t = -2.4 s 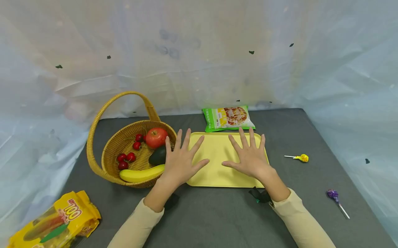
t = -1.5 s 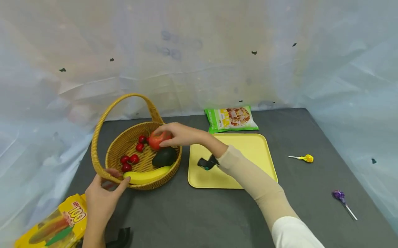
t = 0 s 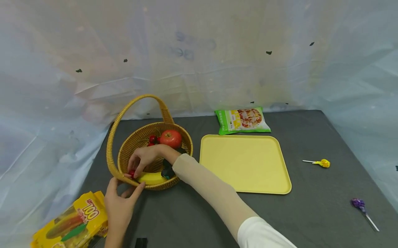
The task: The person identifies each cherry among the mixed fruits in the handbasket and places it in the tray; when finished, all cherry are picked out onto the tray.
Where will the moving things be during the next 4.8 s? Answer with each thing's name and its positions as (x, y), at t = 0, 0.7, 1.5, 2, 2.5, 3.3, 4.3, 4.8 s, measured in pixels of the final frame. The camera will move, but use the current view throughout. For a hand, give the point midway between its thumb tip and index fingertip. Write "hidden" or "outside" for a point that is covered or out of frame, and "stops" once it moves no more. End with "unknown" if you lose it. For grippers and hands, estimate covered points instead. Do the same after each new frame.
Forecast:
dark red cherry: (132, 173) (173, 138) (217, 144) stops
red cherry: (136, 160) (136, 160) (136, 160) (136, 160) (136, 160) (135, 167) (227, 137) (235, 145)
right hand: (127, 176) (168, 137) (211, 146) (191, 136) (126, 155) (132, 170) (221, 139) (229, 145)

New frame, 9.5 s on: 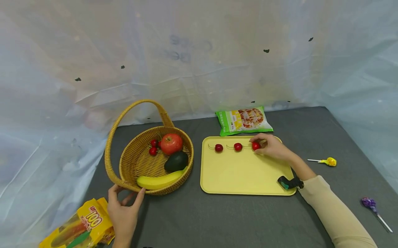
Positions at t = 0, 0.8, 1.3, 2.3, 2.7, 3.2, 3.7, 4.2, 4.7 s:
red cherry: (153, 152) (153, 152) hidden hidden hidden hidden (147, 162) (139, 172) (139, 172)
red cherry: (154, 143) (154, 143) hidden hidden hidden (141, 157) (139, 160) stops
right hand: (250, 147) (180, 135) (129, 152) (130, 156) (128, 153) (131, 162) (142, 170) (140, 166) (147, 176)

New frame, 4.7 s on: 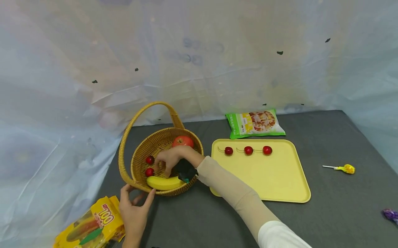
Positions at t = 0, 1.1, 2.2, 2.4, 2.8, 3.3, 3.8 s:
red cherry: hidden (209, 153) (233, 173) (233, 173) (233, 173) (233, 173) hidden
red cherry: (150, 172) (150, 172) (150, 172) (150, 172) (150, 172) (149, 173) (154, 155)
right hand: (157, 177) (204, 156) (218, 166) (197, 156) (145, 167) (144, 176) (148, 160)

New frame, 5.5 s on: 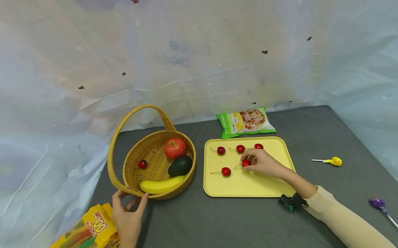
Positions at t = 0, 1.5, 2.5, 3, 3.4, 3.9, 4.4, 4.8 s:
red cherry: (142, 164) (142, 164) (145, 174) (146, 164) (200, 139) (260, 150) (266, 161) (267, 161)
right hand: (240, 166) (224, 155) (140, 177) (142, 169) (193, 142) (254, 151) (261, 161) (260, 163)

